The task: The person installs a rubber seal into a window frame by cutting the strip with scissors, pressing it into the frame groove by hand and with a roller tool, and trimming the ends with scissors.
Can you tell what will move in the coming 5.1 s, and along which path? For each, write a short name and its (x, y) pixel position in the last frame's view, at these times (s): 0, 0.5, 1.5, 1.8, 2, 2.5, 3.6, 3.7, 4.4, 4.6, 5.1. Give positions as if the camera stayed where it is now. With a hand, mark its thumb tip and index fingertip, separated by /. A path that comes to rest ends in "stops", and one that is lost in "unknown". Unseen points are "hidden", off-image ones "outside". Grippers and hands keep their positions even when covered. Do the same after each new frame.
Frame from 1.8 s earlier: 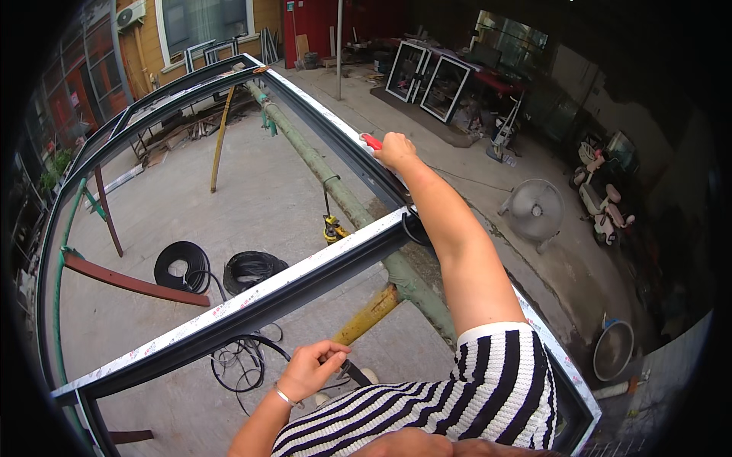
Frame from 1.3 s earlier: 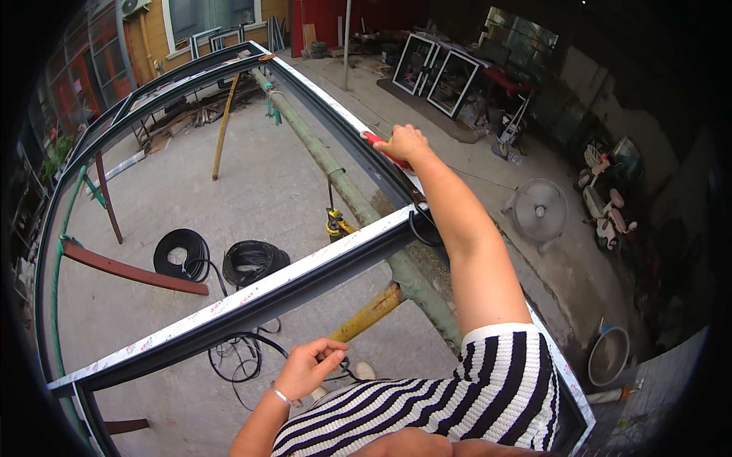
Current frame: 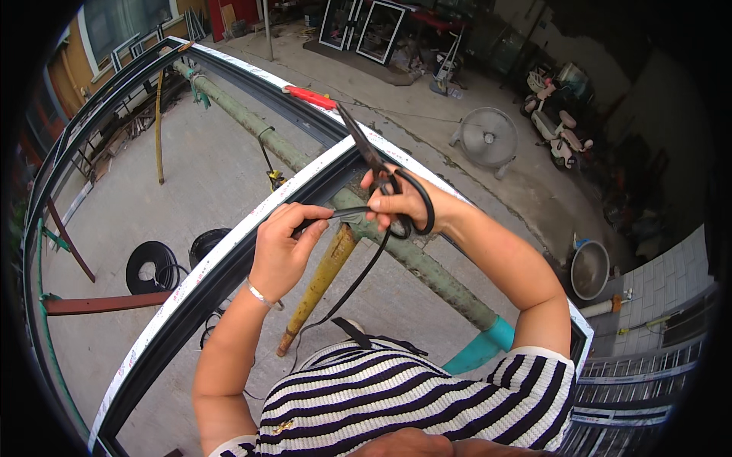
black-handled scissors: (384, 177) (387, 138) (351, 144) (346, 144) (346, 141) (395, 220) (347, 307) (348, 308) (368, 239) (379, 145) (376, 136)
black rubber seal strip: (347, 213) (365, 175) (360, 226) (357, 226) (360, 225) (336, 230) (287, 281) (286, 281) (304, 289) (302, 300) (255, 321)
left hand: (323, 223)/(325, 214) (337, 205)/(336, 188) (341, 173)/(335, 178) (337, 172)/(333, 179) (340, 168)/(337, 171) (324, 235)/(324, 240) (281, 280)/(281, 286) (282, 280)/(282, 286) (295, 291)/(294, 296) (291, 304)/(289, 307) (248, 325)/(245, 327)
right hand: (371, 204)/(366, 188) (394, 150)/(386, 137) (363, 158)/(362, 145) (360, 161)/(360, 144) (359, 158)/(361, 140) (396, 246)/(392, 245) (341, 323)/(342, 318) (343, 322)/(343, 318) (370, 230)/(374, 213) (388, 159)/(376, 138) (387, 145)/(373, 126)

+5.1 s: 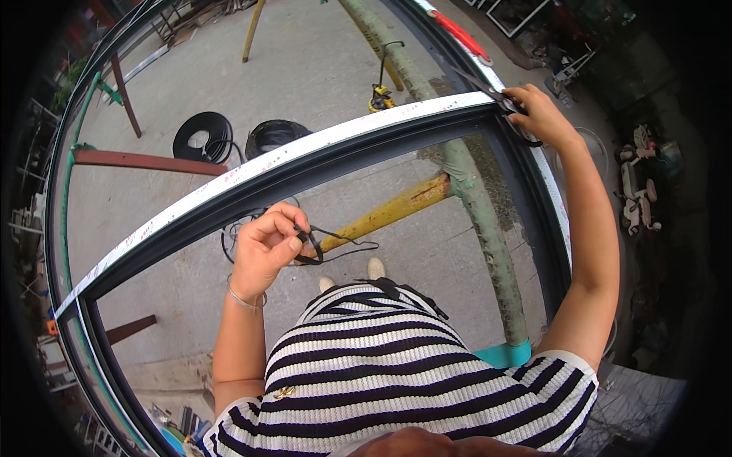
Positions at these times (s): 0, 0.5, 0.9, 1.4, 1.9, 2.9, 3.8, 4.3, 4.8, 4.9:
black rubber seal strip: (310, 241) (261, 263) (193, 255) (197, 319) (190, 412) (213, 285) (336, 221) (391, 158) (415, 165) (418, 171)
left hand: (301, 243)/(295, 243) (238, 292)/(245, 284) (176, 295)/(162, 273) (210, 358)/(220, 354) unknown
right hand: (512, 120)/(506, 93) (325, 259)/(291, 230) (196, 273)/(217, 287) (172, 277)/(196, 273) (199, 299)/(214, 305) (237, 281)/(240, 280) (415, 187)/(412, 181) (471, 129)/(467, 120) (457, 156)/(448, 149) (457, 160)/(447, 154)

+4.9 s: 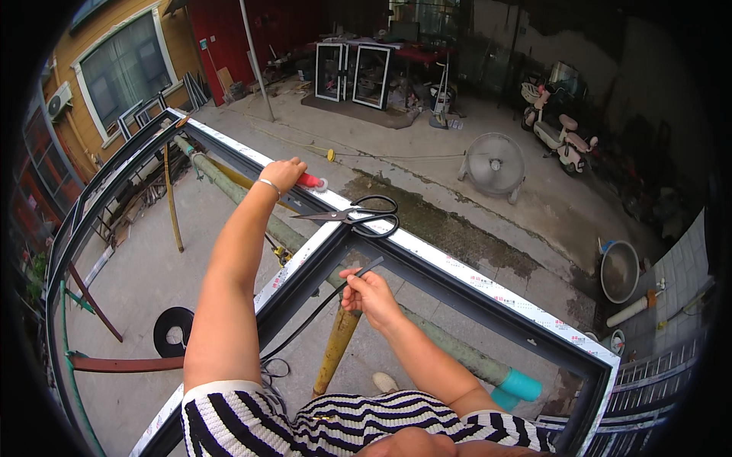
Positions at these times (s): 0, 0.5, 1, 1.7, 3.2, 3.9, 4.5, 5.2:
red roller tool: (303, 178) (320, 321) (327, 211) (296, 288) (318, 280) (304, 291) stops
black rubber seal strip: (326, 303) (335, 288) (305, 283) (267, 365) (317, 298) (311, 303) (299, 317) (295, 320)
left hand: (292, 176)/(297, 172) (319, 347)/(330, 336) (266, 390)/(268, 384) (298, 355)/(292, 345) (295, 302)/(315, 303) (300, 302)/(317, 307) (316, 298)/(327, 299) (311, 308)/(322, 312)
right hand: (350, 276)/(341, 276) (317, 293)/(303, 288) (325, 221)/(329, 203) (274, 292)/(271, 284) (317, 295)/(318, 280) (310, 299)/(310, 285) (310, 297)/(312, 282) (309, 299)/(306, 288)

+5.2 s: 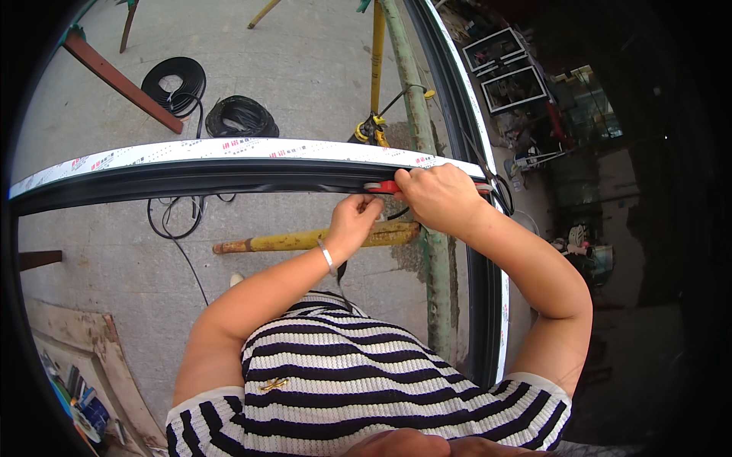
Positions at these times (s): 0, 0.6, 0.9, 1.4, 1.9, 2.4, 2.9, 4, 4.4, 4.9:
red roller tool: (397, 187) (376, 186) (381, 187) (329, 186) (278, 186) (231, 176) (524, 224) (531, 258) (532, 252) (527, 253)
black rubber seal strip: (349, 191) (315, 189) (316, 190) (287, 192) (240, 190) (192, 191) (389, 193) (433, 206) (430, 207) (420, 194)
left hand: (378, 199)/(378, 211) (303, 180)/(308, 196) (304, 179)/(309, 197) (275, 176)/(290, 199) (224, 175)/(246, 201) (183, 198)/(216, 206) (395, 208)/(392, 197) (439, 192)/(444, 184) (435, 186)/(435, 184) (378, 218)/(376, 215)
right hand: (403, 197)/(413, 188) (385, 194)/(395, 186) (390, 195)/(402, 186) (336, 192)/(350, 185) (297, 193)/(301, 184) (236, 190)/(255, 172) (508, 233)/(517, 227) (526, 265)/(532, 265) (527, 262)/(530, 259) (524, 261)/(525, 260)

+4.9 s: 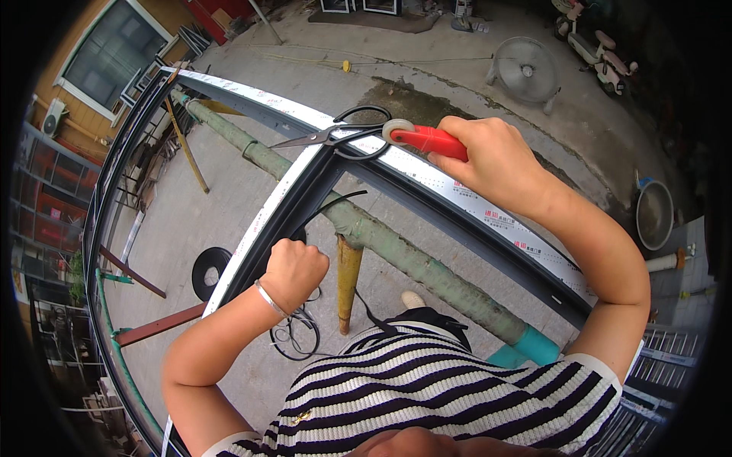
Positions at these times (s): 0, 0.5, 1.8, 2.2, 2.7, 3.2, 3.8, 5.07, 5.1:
red roller tool: (433, 141) (434, 146) (382, 169) (379, 165) (399, 157) (413, 135) stops
black rubber seal strip: (323, 210) (352, 196) (340, 190) (331, 187) (341, 186) (332, 178) stops
left hand: (309, 267)/(305, 267) (333, 179)/(327, 174) (334, 218)/(334, 200) (323, 205)/(322, 187) (327, 210)/(329, 187) (323, 200)/(327, 179) (324, 198)/(335, 175) (324, 201)/(328, 177) (323, 203)/(328, 179)
right hand: (438, 156)/(446, 146) (441, 161)/(449, 151) (400, 188)/(405, 167) (401, 181)/(403, 164) (416, 173)/(418, 158) (425, 155)/(431, 143) stops

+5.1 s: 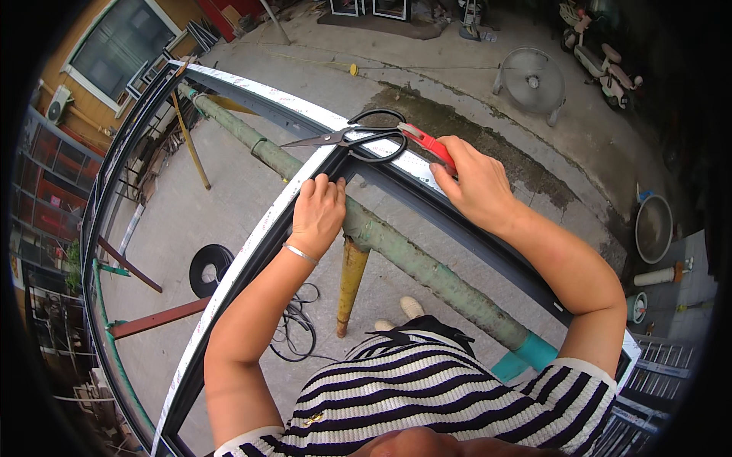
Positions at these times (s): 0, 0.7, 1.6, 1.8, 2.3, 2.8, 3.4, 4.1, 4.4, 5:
red roller tool: (431, 145) (238, 200) (219, 232) (219, 231) (216, 236) (212, 238) (213, 239) (216, 236) (216, 234) (223, 237)
black-handled scissors: (350, 137) (354, 136) (356, 252) (344, 240) (342, 219) (348, 217) (344, 219) (354, 228) (361, 226) (401, 209)
black rubber seal strip: (342, 177) (305, 219) stops
left hand: (331, 204)/(338, 180) (251, 240)/(258, 230) (229, 259)/(223, 252) (229, 261)/(223, 253) (228, 264)/(222, 257) (225, 263)/(223, 259) (225, 265)/(223, 263) stops
right hand: (441, 165)/(444, 151) (387, 141)/(348, 124) (353, 249)/(343, 245) (345, 236)/(330, 234) (341, 214)/(331, 209) (344, 210)/(336, 206) (337, 211)/(332, 210) (348, 209)/(342, 223) (360, 204)/(352, 216) (387, 218)/(408, 224)

